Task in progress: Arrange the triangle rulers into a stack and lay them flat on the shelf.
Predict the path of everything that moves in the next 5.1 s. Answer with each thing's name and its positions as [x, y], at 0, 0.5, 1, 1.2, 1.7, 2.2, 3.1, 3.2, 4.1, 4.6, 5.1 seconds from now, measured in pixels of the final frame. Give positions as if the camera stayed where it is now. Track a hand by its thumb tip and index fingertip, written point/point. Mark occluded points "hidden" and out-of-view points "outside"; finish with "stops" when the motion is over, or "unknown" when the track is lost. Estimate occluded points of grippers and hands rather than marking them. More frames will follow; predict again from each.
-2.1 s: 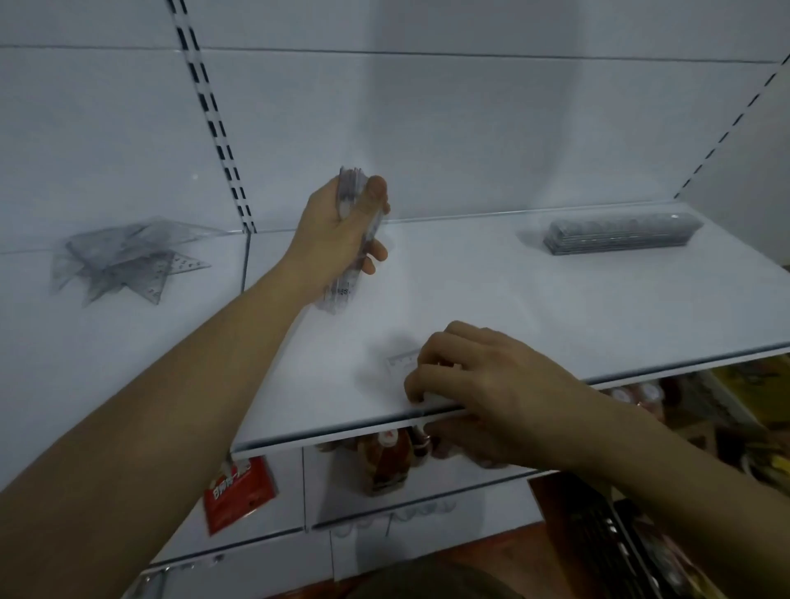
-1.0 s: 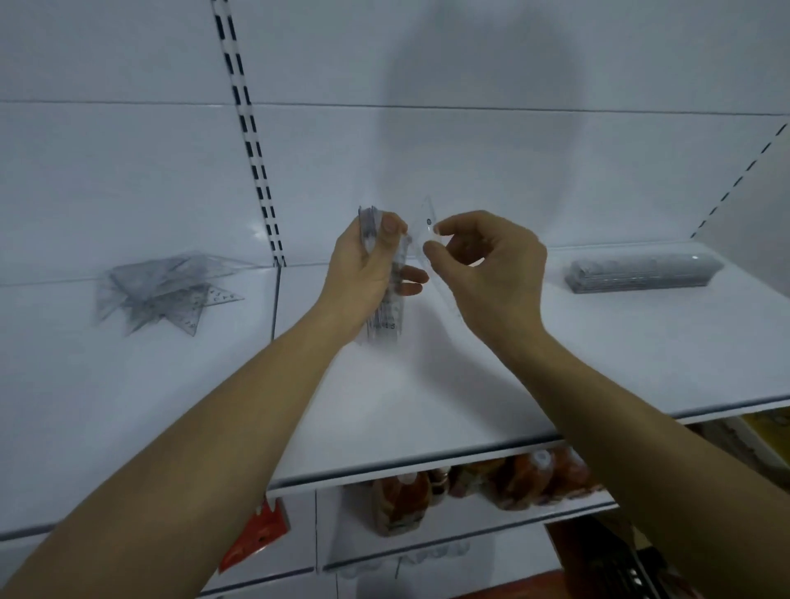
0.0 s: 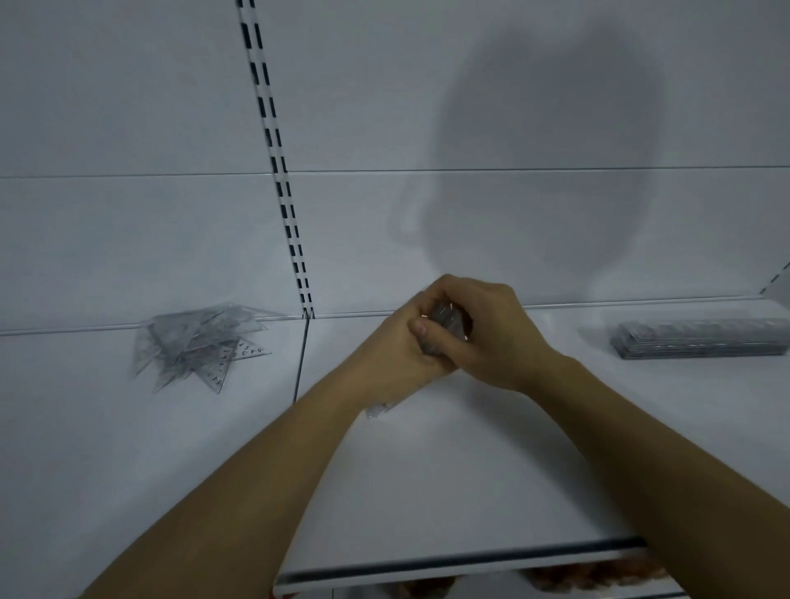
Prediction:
stack of clear narrow triangle rulers: [432, 340] [448, 340] [450, 348] [449, 355] [452, 352] [439, 352] [443, 352] [444, 352] [454, 348] [447, 346] [447, 346]
left hand: [460, 351]/[468, 309] [448, 356]/[430, 352] [447, 359]/[448, 337] [456, 366]/[446, 350] [454, 374]/[426, 368] [398, 367]/[407, 348] [389, 372]/[381, 379] [384, 370]/[382, 377] [392, 365]/[388, 377] [364, 350]/[338, 320] [172, 353]/[175, 323]
right hand: [417, 319]/[424, 311] [457, 290]/[469, 310] [456, 293]/[476, 323] [452, 301]/[475, 331] [458, 283]/[455, 320] [473, 377]/[445, 332] [476, 372]/[454, 338] [478, 372]/[454, 336] [496, 359]/[471, 335] [482, 323]/[451, 277] [283, 342]/[272, 312]

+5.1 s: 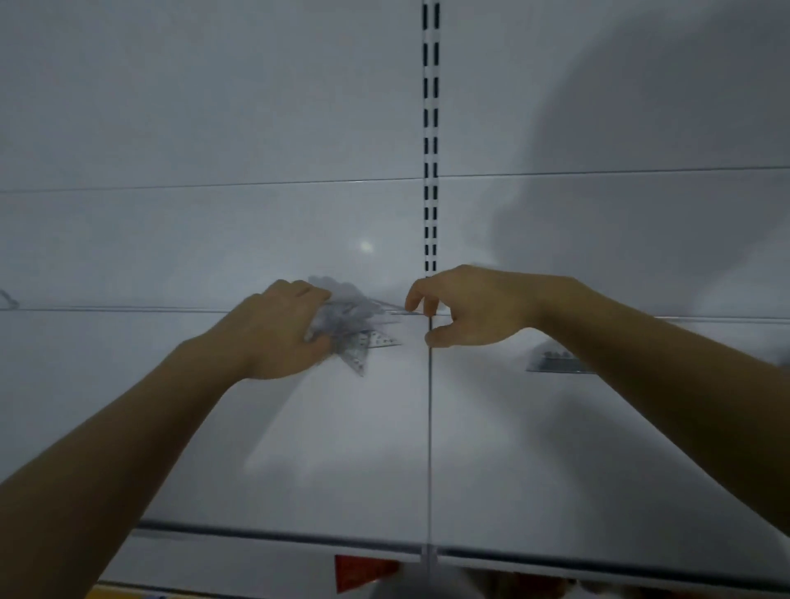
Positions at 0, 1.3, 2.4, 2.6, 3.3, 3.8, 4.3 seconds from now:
stack of clear wide triangle rulers: hidden [292, 271] [243, 270] [261, 272] [274, 280] [263, 292] [281, 295]
clear triangle ruler: hidden hidden [334, 286] [324, 263] [296, 310] hidden hidden
left hand: [337, 338]/[326, 312] [239, 245]/[317, 278] [217, 245]/[275, 263] [234, 250]/[291, 271] [262, 259]/[308, 256] [246, 254]/[288, 284] [265, 263]/[310, 300]
right hand: [424, 336]/[409, 307] [333, 273]/[328, 270] [362, 273]/[360, 274] [344, 267]/[350, 269] [308, 290]/[325, 302] [359, 314]/[367, 298] [379, 315]/[378, 311]

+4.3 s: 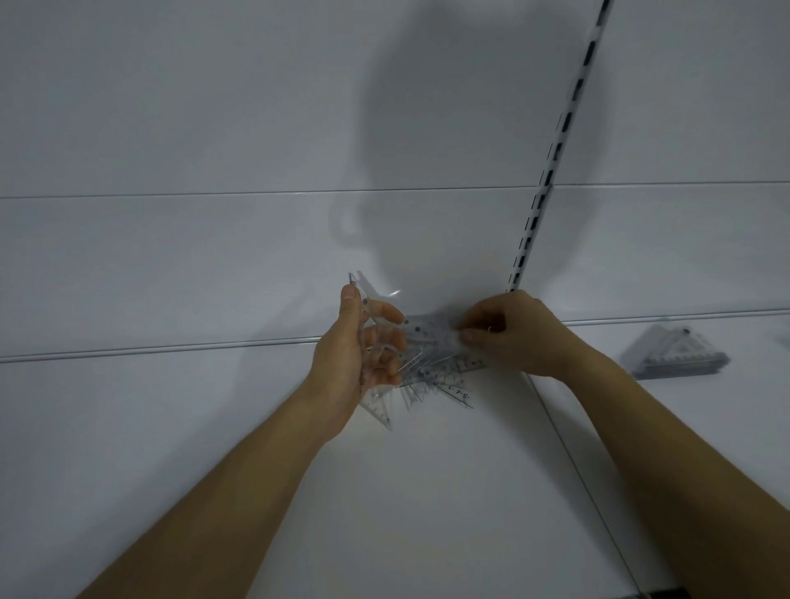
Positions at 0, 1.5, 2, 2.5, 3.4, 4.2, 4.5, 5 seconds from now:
stack of clear wide triangle rulers: [373, 321] [349, 306] [359, 315] [375, 327] [363, 317] [361, 317] [363, 318] [373, 323]
clear triangle ruler: hidden [430, 336] [442, 302] [400, 350] hidden hidden hidden hidden
left hand: [354, 284]/[405, 324] [324, 271]/[375, 281] [344, 277]/[387, 288] [366, 289]/[398, 282] [366, 285]/[385, 284] [364, 287]/[389, 290] [361, 282]/[392, 284] [373, 290]/[400, 295]
right hand: [463, 334]/[458, 330] [445, 329]/[449, 329] [472, 288]/[470, 292] [399, 350]/[401, 338] [453, 300]/[453, 305] [435, 344]/[444, 325] [452, 336]/[452, 323] [454, 348]/[449, 331]

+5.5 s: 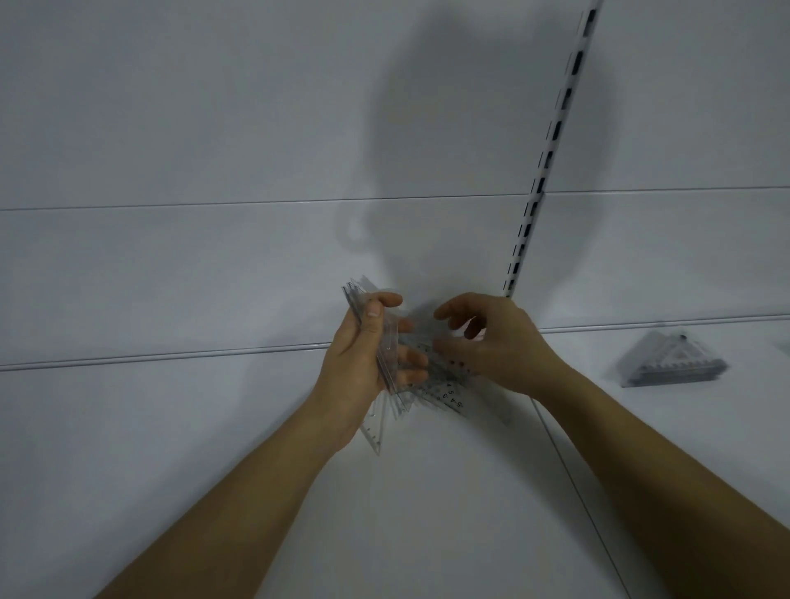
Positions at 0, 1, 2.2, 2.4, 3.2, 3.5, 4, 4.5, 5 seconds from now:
stack of clear wide triangle rulers: [379, 338] [402, 357] [375, 340] [383, 344] [348, 329] [357, 334] [363, 333] [371, 335] [355, 340]
clear triangle ruler: hidden hidden [445, 283] [402, 344] hidden hidden hidden hidden hidden
clear triangle ruler: hidden hidden hidden hidden [435, 349] [435, 323] [432, 297] hidden hidden
left hand: [382, 303]/[404, 305] [408, 322]/[435, 331] [387, 320]/[395, 299] [392, 317]/[404, 289] [364, 301]/[376, 298] [372, 304]/[382, 306] [372, 304]/[386, 302] [386, 308]/[395, 302] [314, 281]/[389, 318]
right hand: [433, 342]/[437, 319] [462, 309]/[461, 303] [462, 289]/[458, 291] [407, 334]/[404, 334] [451, 347]/[450, 338] [461, 326]/[450, 331] [454, 305]/[448, 305] [432, 321]/[416, 317] [459, 363]/[450, 325]

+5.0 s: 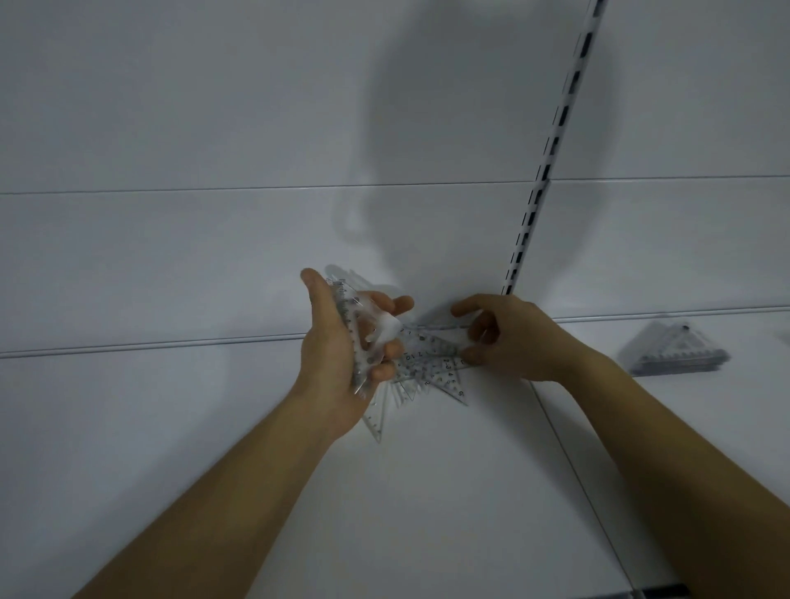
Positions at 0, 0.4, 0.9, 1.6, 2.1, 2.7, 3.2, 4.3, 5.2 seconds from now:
stack of clear wide triangle rulers: [358, 329] [359, 315] [375, 329] [357, 320] [371, 321] [373, 330] [347, 319] [356, 313] [356, 321]
clear triangle ruler: [444, 342] [454, 285] hidden hidden hidden hidden hidden hidden hidden
clear triangle ruler: hidden hidden hidden [424, 303] [395, 322] hidden hidden hidden hidden
clear triangle ruler: hidden hidden hidden hidden hidden hidden [424, 336] [427, 261] hidden
left hand: [316, 269]/[392, 306] [338, 271]/[371, 270] [389, 312]/[393, 278] [354, 274]/[371, 289] [358, 275]/[377, 264] [373, 288]/[386, 285] [357, 277]/[370, 290] [390, 274]/[384, 290] [330, 261]/[378, 293]
right hand: [462, 353]/[453, 314] [476, 299]/[464, 301] [428, 315]/[442, 333] [466, 309]/[463, 316] [409, 334]/[405, 322] [429, 317]/[431, 320] [429, 336]/[436, 314] [458, 296]/[459, 301] [442, 338]/[448, 336]

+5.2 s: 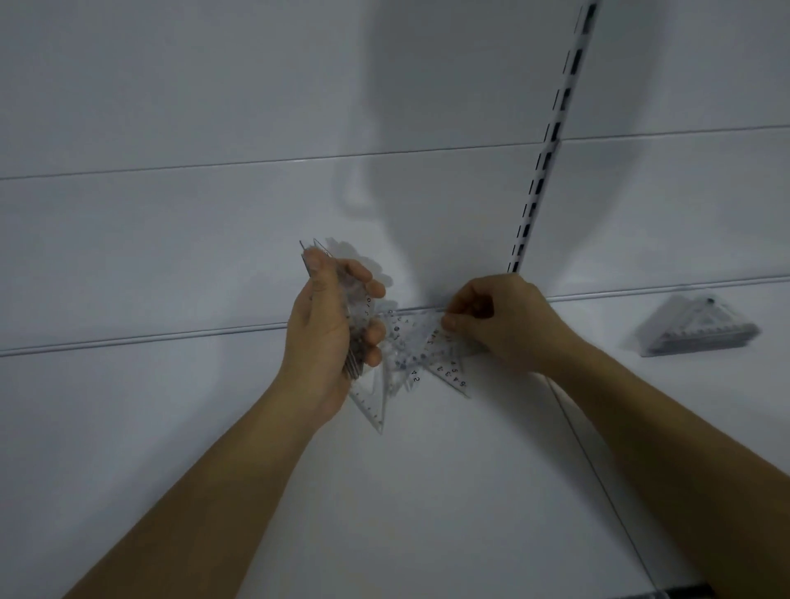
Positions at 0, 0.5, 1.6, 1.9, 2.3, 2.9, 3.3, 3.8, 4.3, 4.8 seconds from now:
stack of clear wide triangle rulers: [346, 308] [349, 308] [408, 340] [432, 352] [450, 374] [464, 391] [416, 347] [319, 300] [335, 308] [392, 326]
clear triangle ruler: [432, 336] [455, 275] hidden hidden hidden hidden hidden hidden hidden hidden
clear triangle ruler: hidden hidden [596, 358] [607, 366] [629, 404] [697, 521] [451, 361] hidden hidden hidden
clear triangle ruler: hidden hidden hidden hidden hidden hidden hidden [414, 341] [427, 304] [414, 333]
left hand: [312, 243]/[371, 277] [334, 255]/[372, 262] [429, 318]/[438, 296] [455, 336]/[467, 313] [473, 332]/[481, 328] [479, 344]/[500, 352] [421, 300]/[444, 285] [344, 254]/[352, 262] [345, 256]/[360, 261] [425, 296]/[430, 302]
right hand: [443, 322]/[450, 319] [477, 264]/[471, 273] [545, 353]/[522, 307] [539, 340]/[516, 316] [615, 444]/[607, 388] [772, 515]/[727, 486] [472, 371]/[458, 355] [408, 346]/[430, 322] [453, 301]/[452, 308] [420, 309]/[434, 314]

